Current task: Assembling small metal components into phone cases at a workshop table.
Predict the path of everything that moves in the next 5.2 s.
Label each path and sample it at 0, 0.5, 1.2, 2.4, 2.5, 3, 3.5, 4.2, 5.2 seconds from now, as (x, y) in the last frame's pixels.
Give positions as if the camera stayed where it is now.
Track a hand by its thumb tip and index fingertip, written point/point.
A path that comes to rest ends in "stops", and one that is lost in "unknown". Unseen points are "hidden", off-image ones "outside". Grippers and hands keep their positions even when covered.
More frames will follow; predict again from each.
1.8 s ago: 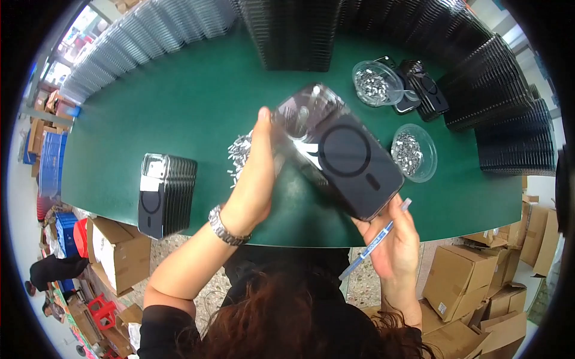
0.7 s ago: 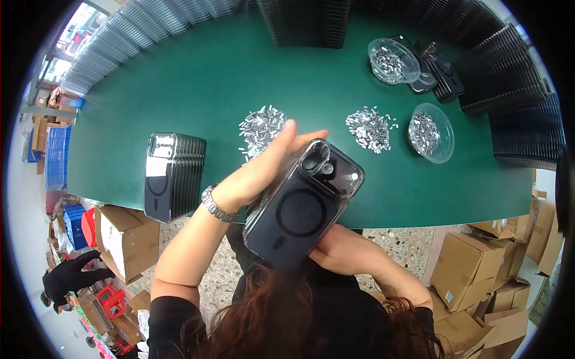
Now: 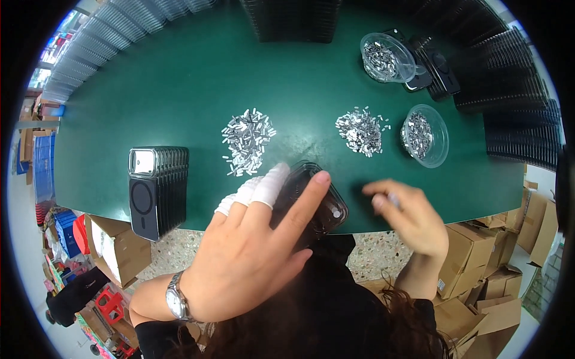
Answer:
light blue pen tool: (394, 201) (409, 140) (402, 119) (274, 113) (304, 107) (338, 90) (293, 103) (328, 65) (276, 73)
dark phone case with clear rim: (229, 202) (179, 191) (227, 181) (250, 163) (249, 162) (247, 152) (202, 119) (237, 133) (251, 136)
left hand: (292, 257)/(317, 181) (135, 172)/(165, 139) (209, 151)/(212, 144) (241, 130)/(236, 125) (238, 130)/(233, 125) (229, 123)/(227, 122) (168, 103)/(169, 94) (208, 119)/(206, 113) (228, 109)/(231, 105)
right hand: (374, 198)/(365, 187) (399, 134)/(398, 131) (349, 104)/(349, 98) (269, 123)/(258, 105) (269, 124)/(249, 99) (263, 117)/(256, 110) (289, 110)/(284, 104) (312, 72)/(312, 72) (246, 101)/(242, 93)

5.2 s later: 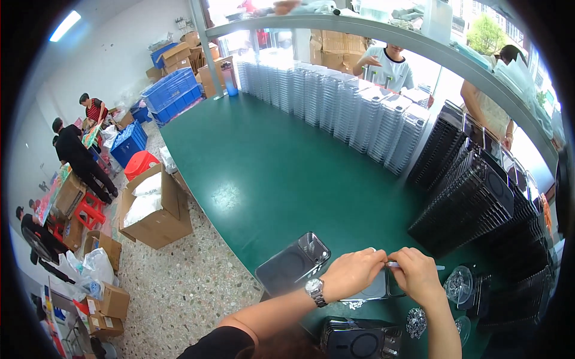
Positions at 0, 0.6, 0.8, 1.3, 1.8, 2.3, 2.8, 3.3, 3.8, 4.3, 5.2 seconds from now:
light blue pen tool: (415, 266) (403, 278) (402, 279) (441, 288) (447, 299) (454, 290) (459, 294) (444, 280) (435, 287) (410, 301) (431, 274)
dark phone case with clear rim: (376, 285) (378, 296) (377, 299) (378, 291) (380, 295) (384, 294) (389, 282) (314, 236) (298, 259) stops
dark phone case with clear rim: (362, 345) (362, 345) (362, 345) (362, 345) (362, 345) (362, 345) (362, 345) (362, 345) (362, 345) (376, 343) (353, 288)
left hand: (381, 265)/(380, 261) (384, 278)/(381, 273) (385, 282)/(382, 278) (381, 270)/(378, 267) (387, 273)/(383, 271) (390, 272)/(389, 271) (384, 284)/(398, 267) (312, 260)/(306, 213) (295, 281)/(296, 236) outside/(394, 328) (348, 267)/(350, 264)
right hand: (390, 267)/(393, 262) (394, 279)/(396, 276) (392, 282)/(395, 280) (397, 281)/(396, 273) (402, 286)/(402, 266) (404, 280)/(407, 273) (408, 283)/(419, 272) (442, 281)/(445, 268) (433, 288)/(435, 280) (402, 300)/(403, 293) (415, 272)/(416, 268)

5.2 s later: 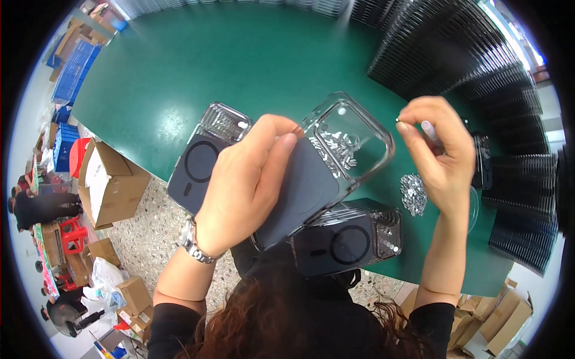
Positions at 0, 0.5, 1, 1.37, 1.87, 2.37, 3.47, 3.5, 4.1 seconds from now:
light blue pen tool: (431, 133) (375, 157) (380, 141) (460, 178) (472, 148) (426, 195) (419, 185) (418, 184) (411, 181)
dark phone case with clear rim: (310, 171) (337, 194) (346, 187) (350, 185) (335, 153) (328, 160) (338, 168) stops
left hand: (288, 140)/(291, 134) (337, 153)/(334, 149) (352, 149)/(344, 141) (349, 148)/(347, 144) (340, 113)/(344, 104) (330, 120)/(329, 117) (336, 133)/(337, 129) (337, 134)/(338, 129) (342, 136)/(340, 131)
right hand: (404, 130)/(404, 123) (380, 159)/(375, 150) (376, 150)/(378, 140) (380, 163)/(382, 157) (452, 152)/(450, 136) (406, 184)/(404, 180) (402, 180)/(405, 176) (401, 181)/(404, 177) (397, 176)/(400, 172)

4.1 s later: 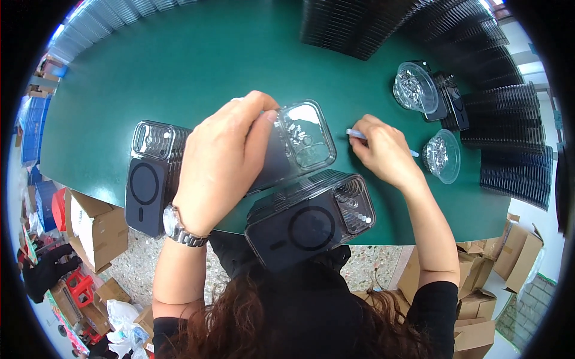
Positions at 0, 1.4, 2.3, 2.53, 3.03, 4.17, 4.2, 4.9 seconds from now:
light blue pen tool: (373, 140) (413, 128) (380, 126) (397, 177) (405, 168) (400, 125) (398, 126) (404, 131)
dark phone case with clear rim: (279, 151) (298, 159) (208, 126) (141, 172) (148, 167) (142, 180) stops
dark phone case with clear rim: (311, 226) (311, 226) (311, 226) (311, 226) (311, 226) (247, 159) (247, 159) (285, 170)
left hand: (268, 115)/(267, 110) (296, 124)/(284, 124) (207, 185)/(177, 96) (163, 193)/(113, 147) (171, 193)/(119, 150) (217, 124)/(220, 109) (218, 126)/(222, 111) (269, 132)/(271, 124)
right hand: (356, 138)/(359, 133) (325, 127)/(318, 109) (333, 164)/(348, 73) (358, 250)/(329, 175) (359, 243)/(326, 187) (393, 126)/(391, 120) (391, 127)/(390, 121) (373, 124)/(376, 121)

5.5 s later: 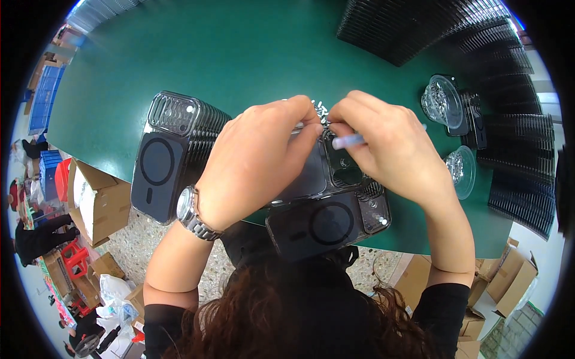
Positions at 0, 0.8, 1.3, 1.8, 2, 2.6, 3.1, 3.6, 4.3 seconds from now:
light blue pen tool: (359, 139) (437, 144) (434, 135) (386, 101) (359, 86) (451, 124) (378, 115) (353, 112) (372, 113)
dark phone case with clear rim: (310, 171) (315, 166) (317, 163) (302, 124) (316, 140) (321, 161) (278, 113) (298, 136) (315, 161)
left hand: (309, 126)/(302, 123) (310, 129)/(308, 118) (311, 123)/(308, 116) (286, 78)/(284, 73) (306, 97)/(304, 91) (311, 123)/(307, 111) (212, 70)/(221, 51) (276, 106)/(271, 101) (302, 118)/(303, 112)
right hand: (344, 135)/(346, 121) (342, 133)/(332, 98) (347, 131)/(347, 122) (354, 76)/(341, 60) (365, 90)/(353, 62) (344, 128)/(344, 109) (346, 113)/(342, 108) (341, 115)/(341, 107) (336, 120)/(336, 113)

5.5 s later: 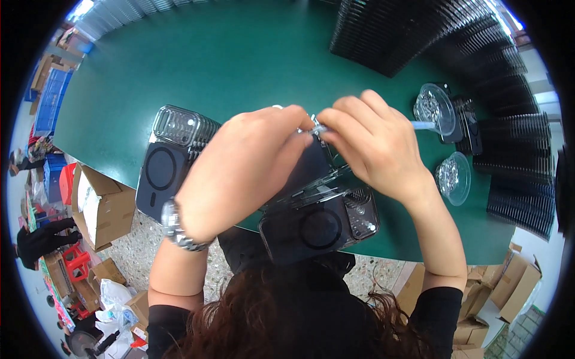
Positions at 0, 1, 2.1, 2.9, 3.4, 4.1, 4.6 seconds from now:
light blue pen tool: (415, 126) (417, 184) (347, 125) (338, 148) (345, 147) (411, 150) (385, 130)
dark phone case with clear rim: (310, 169) (166, 161) (158, 168) stops
dark phone case with clear rim: (320, 229) (320, 229) (265, 211) (293, 197) (297, 195) (306, 190) (282, 172)
left hand: (296, 133)/(299, 121) (190, 188)/(143, 137) (245, 182)/(250, 173) (277, 165)/(275, 157) (281, 162)/(283, 154) (295, 159)/(292, 157) (278, 138)/(281, 127)
right hand: (329, 135)/(335, 122) (359, 252)/(340, 195) (316, 117)/(315, 112) (306, 169)/(302, 157) (313, 158)/(309, 148) (331, 167)/(325, 154) (344, 131)/(347, 115)

